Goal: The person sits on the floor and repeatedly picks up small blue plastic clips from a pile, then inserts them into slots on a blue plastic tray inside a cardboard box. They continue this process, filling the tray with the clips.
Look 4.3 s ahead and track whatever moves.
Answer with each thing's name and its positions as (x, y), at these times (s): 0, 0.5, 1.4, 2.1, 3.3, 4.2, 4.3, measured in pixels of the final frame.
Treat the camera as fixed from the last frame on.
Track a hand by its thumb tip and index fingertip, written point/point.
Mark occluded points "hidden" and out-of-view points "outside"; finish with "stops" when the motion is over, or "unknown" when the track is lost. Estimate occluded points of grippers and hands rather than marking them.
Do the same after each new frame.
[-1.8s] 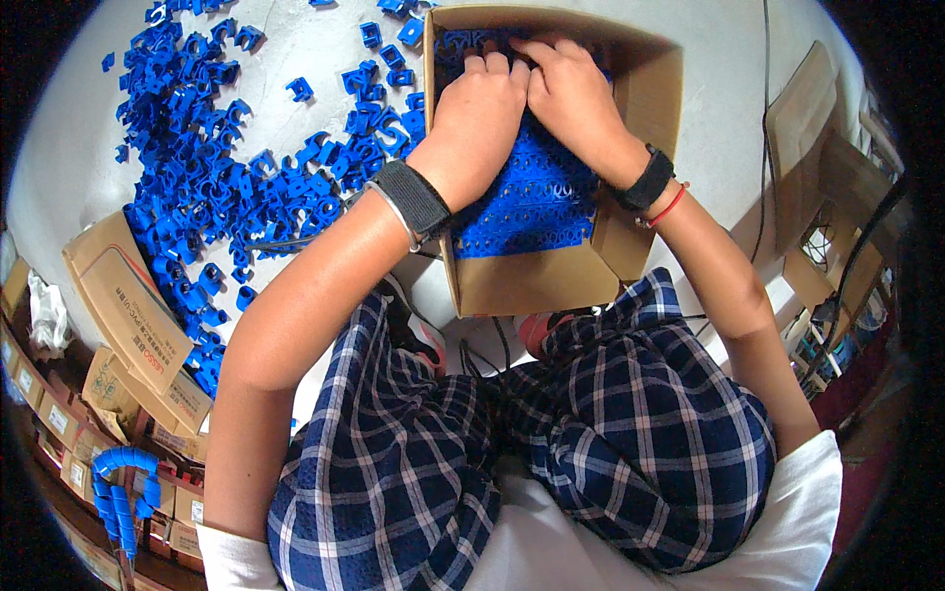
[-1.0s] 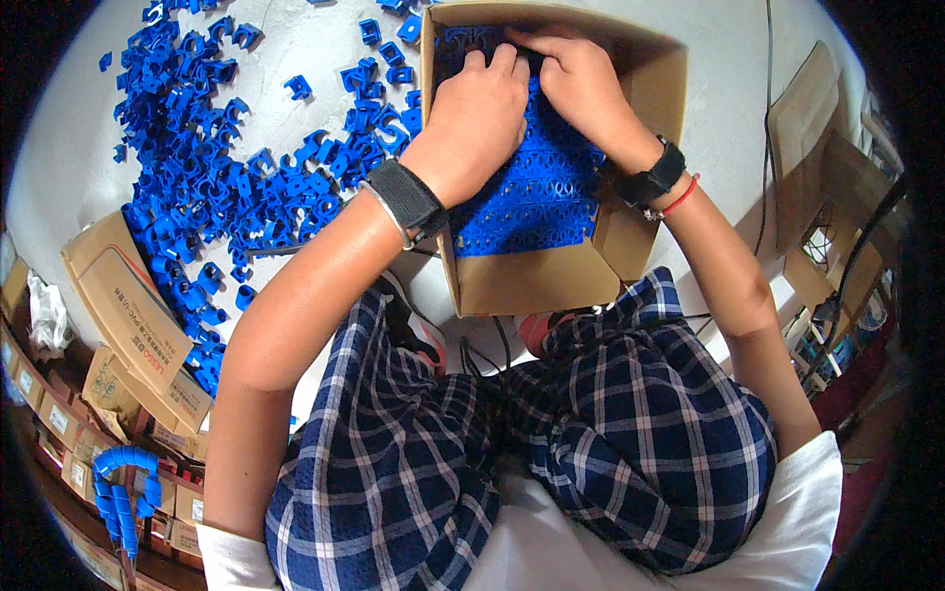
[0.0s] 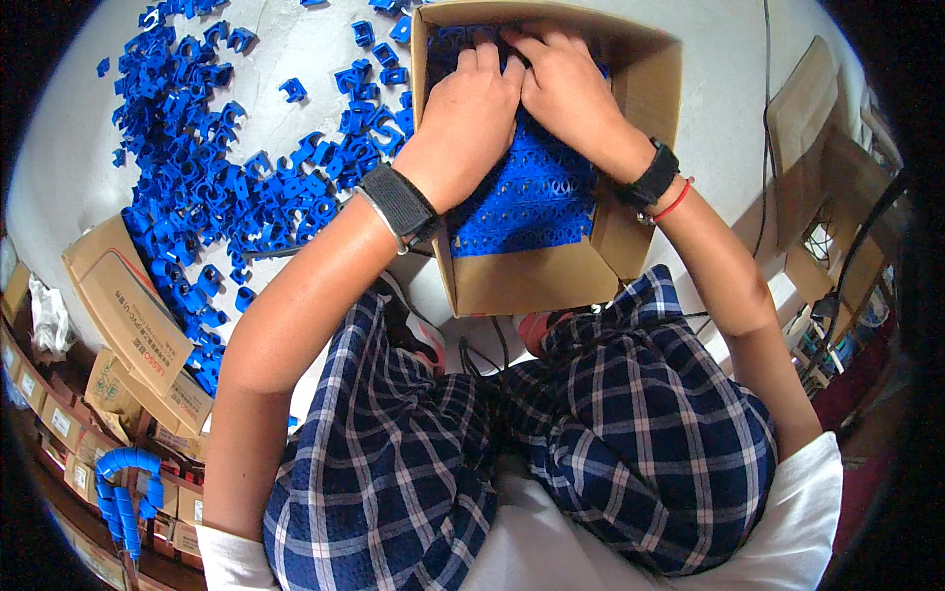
blue plastic clip: hidden hidden (353, 63) (414, 57) (593, 72) (558, 42) (555, 41)
left hand: (502, 107)/(510, 67) (505, 101)/(512, 67) (364, 69)/(362, 40) (406, 65)/(414, 27) (524, 76)/(520, 50) (553, 118)/(544, 84) (553, 117)/(544, 84)
right hand: (528, 65)/(511, 40) (539, 62)/(519, 33) (571, 61)/(553, 37) (530, 117)/(505, 76) (593, 120)/(590, 80) (567, 64)/(563, 46) (563, 63)/(559, 47)

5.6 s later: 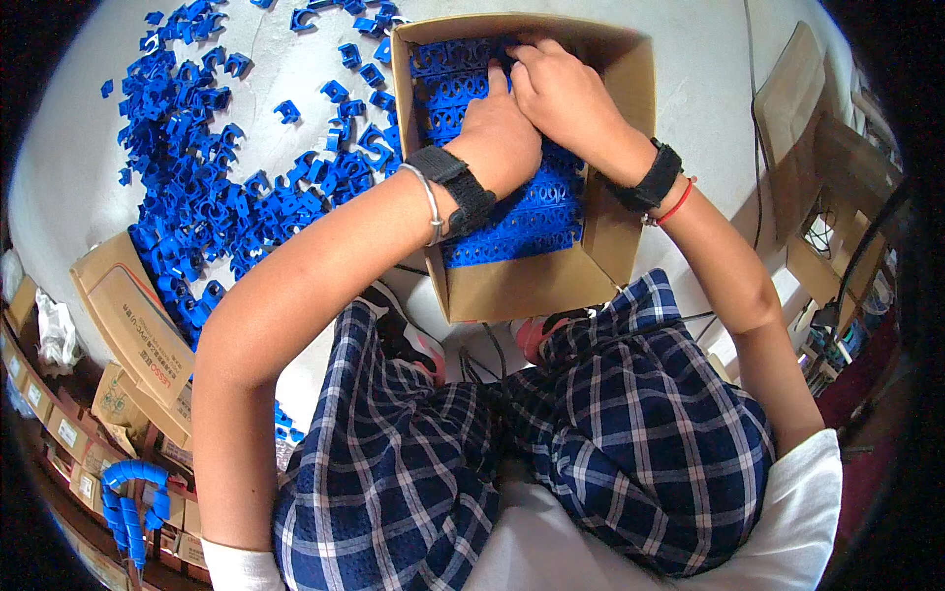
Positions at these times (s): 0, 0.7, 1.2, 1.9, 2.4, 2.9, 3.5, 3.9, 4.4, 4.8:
blue plastic clip: hidden hidden hidden hidden hidden hidden (328, 63) (457, 22) (522, 73) (559, 68)
left hand: (531, 137)/(529, 95) (535, 137)/(530, 86) (535, 146)/(533, 96) (530, 152)/(528, 104) (532, 145)/(531, 97) (433, 68)/(435, 61) (337, 76)/(324, 56) (391, 28)/(427, 24) (488, 68)/(517, 76) (529, 135)/(518, 111)
right hand: (517, 67)/(522, 63) (519, 75)/(524, 72) (521, 71)/(521, 61) (520, 70)/(518, 54) (518, 72)/(513, 48) (540, 70)/(528, 41) (536, 87)/(519, 52) (508, 128)/(485, 74) (565, 134)/(542, 82) (577, 104)/(565, 77)

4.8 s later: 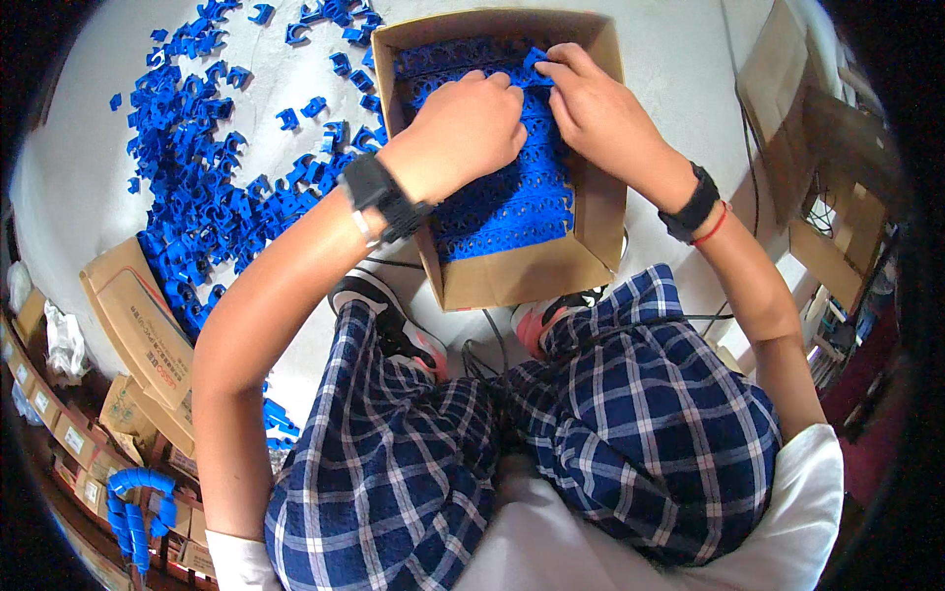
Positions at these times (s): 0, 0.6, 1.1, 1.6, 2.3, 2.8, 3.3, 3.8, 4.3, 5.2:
blue plastic clip: (536, 61) (539, 47) (521, 50) (517, 50) hidden hidden hidden hidden hidden hidden
blue plastic clip: (341, 64) (341, 64) (341, 64) (341, 64) (341, 64) (341, 64) (341, 64) (342, 66) (345, 4) (562, 45)
left hand: (514, 128)/(503, 106) (536, 116)/(526, 79) (534, 122)/(525, 89) (529, 119)/(522, 99) (529, 120)/(524, 96) (531, 121)/(526, 95) (547, 123)/(533, 101) (342, 79)/(345, 49) (358, 18)/outside (535, 111)/(536, 77)
right hand: (556, 93)/(544, 69) (550, 65)/(549, 56) (540, 70)/(531, 54) (535, 78)/(529, 60) (535, 82)/(526, 58) (532, 74)/(516, 47) (544, 59)/(521, 37) (543, 65)/(525, 51) (545, 93)/(505, 48) (585, 73)/(572, 47)

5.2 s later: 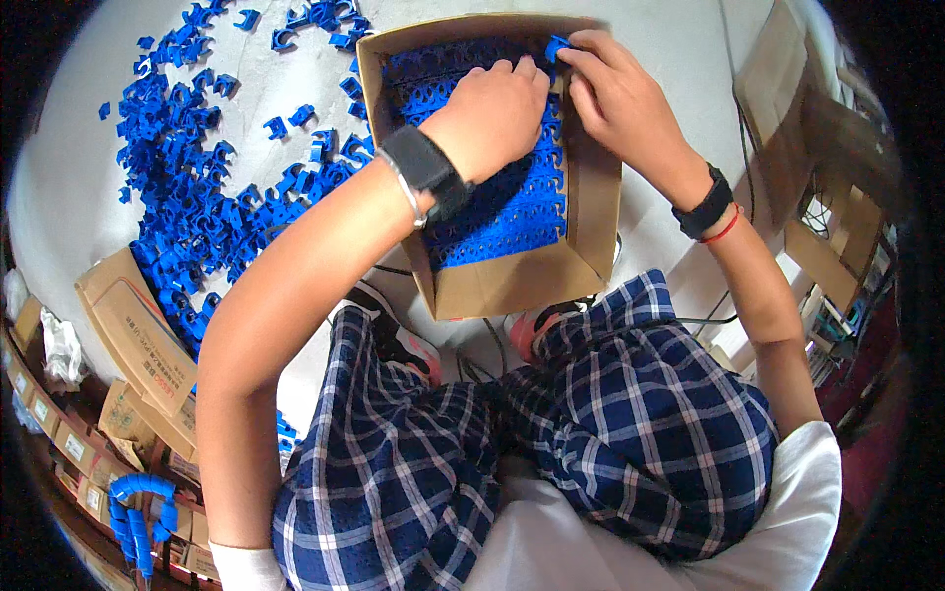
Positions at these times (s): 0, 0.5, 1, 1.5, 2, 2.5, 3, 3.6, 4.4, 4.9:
blue plastic clip: (557, 50) (534, 58) (528, 61) (527, 65) hidden hidden hidden hidden hidden hidden
left hand: (528, 117)/(530, 82) (534, 127)/(535, 104) (528, 126)/(529, 98) (522, 128)/(523, 108) (526, 126)/(527, 99) (526, 127)/(531, 96) (524, 126)/(528, 100) (521, 135)/(518, 111) (356, 97)/(359, 66) (342, 74)/(338, 67)
right hand: (580, 79)/(568, 53) (550, 70)/(555, 68) (545, 80)/(551, 77) (537, 77)/(541, 65) (543, 79)/(542, 60) (537, 78)/(534, 57) (542, 77)/(528, 49) (543, 73)/(521, 52) (544, 54)/(529, 50) (550, 81)/(538, 76)

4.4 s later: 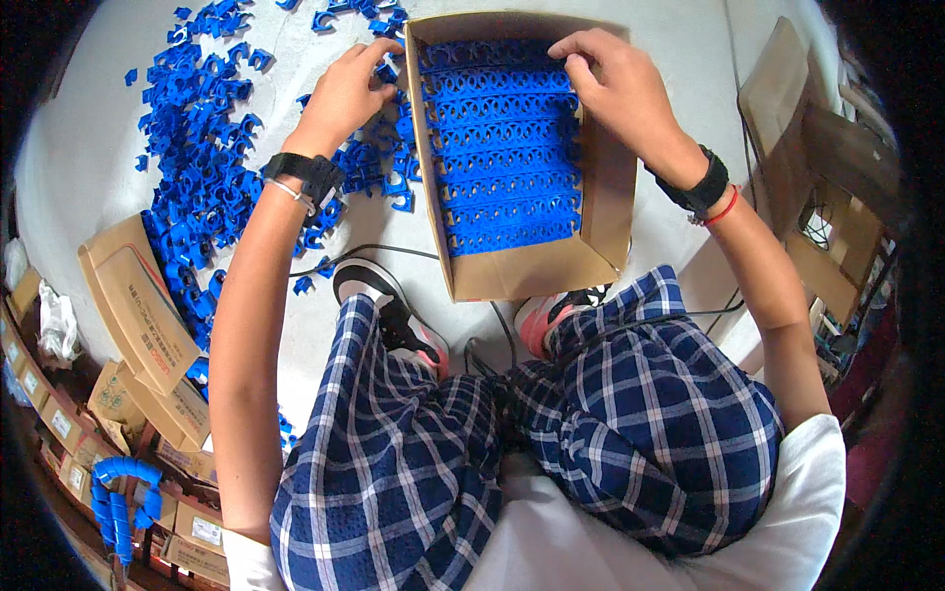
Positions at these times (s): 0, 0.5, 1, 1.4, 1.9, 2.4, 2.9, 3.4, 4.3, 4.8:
blue plastic clip: (385, 71) (370, 65) (519, 11) (569, 63) (594, 55) (585, 73) hidden hidden hidden hidden
left hand: (387, 86)/(393, 57) (376, 63)/(372, 56) (478, 21)/(504, 21) (554, 68)/(568, 83) (554, 131)/(558, 100) (560, 125)/(571, 85) (558, 131)/(567, 91) (560, 119)/(565, 92) (558, 125)/(564, 96) (558, 115)/(562, 90)
right hand: (572, 56)/(558, 52) (577, 81)/(565, 77) (564, 86)/(533, 33) (616, 118)/(583, 72) (623, 98)/(603, 60) (611, 96)/(594, 69) (594, 84)/(600, 81) (599, 82)/(595, 74) (601, 94)/(602, 88) (594, 87)/(592, 78)

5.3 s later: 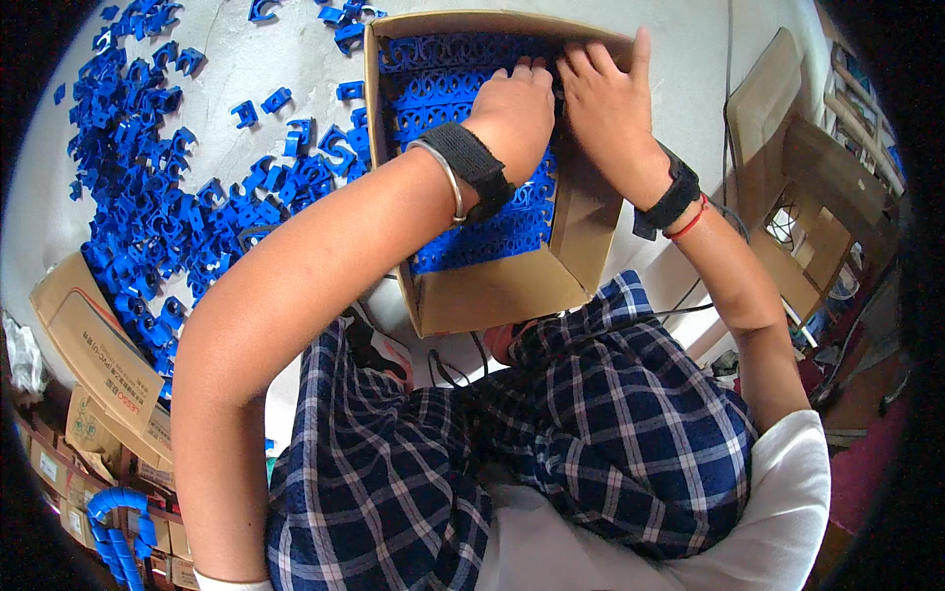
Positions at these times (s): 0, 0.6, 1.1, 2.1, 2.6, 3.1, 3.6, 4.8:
blue plastic clip: hidden hidden hidden (556, 70) (574, 72) (574, 75) (533, 65) hidden
left hand: (527, 121)/(537, 85) (522, 113)/(534, 79) (521, 113)/(531, 77) (519, 119)/(526, 93) (522, 110)/(532, 85) (520, 111)/(533, 81) (519, 115)/(519, 102) (521, 117)/(532, 87)
right hand: (572, 84)/(570, 64) (579, 98)/(577, 77) (570, 91)/(566, 73) (568, 89)/(563, 72) (579, 87)/(576, 61) (583, 77)/(576, 51) (546, 56)/(539, 49) (563, 88)/(568, 82)

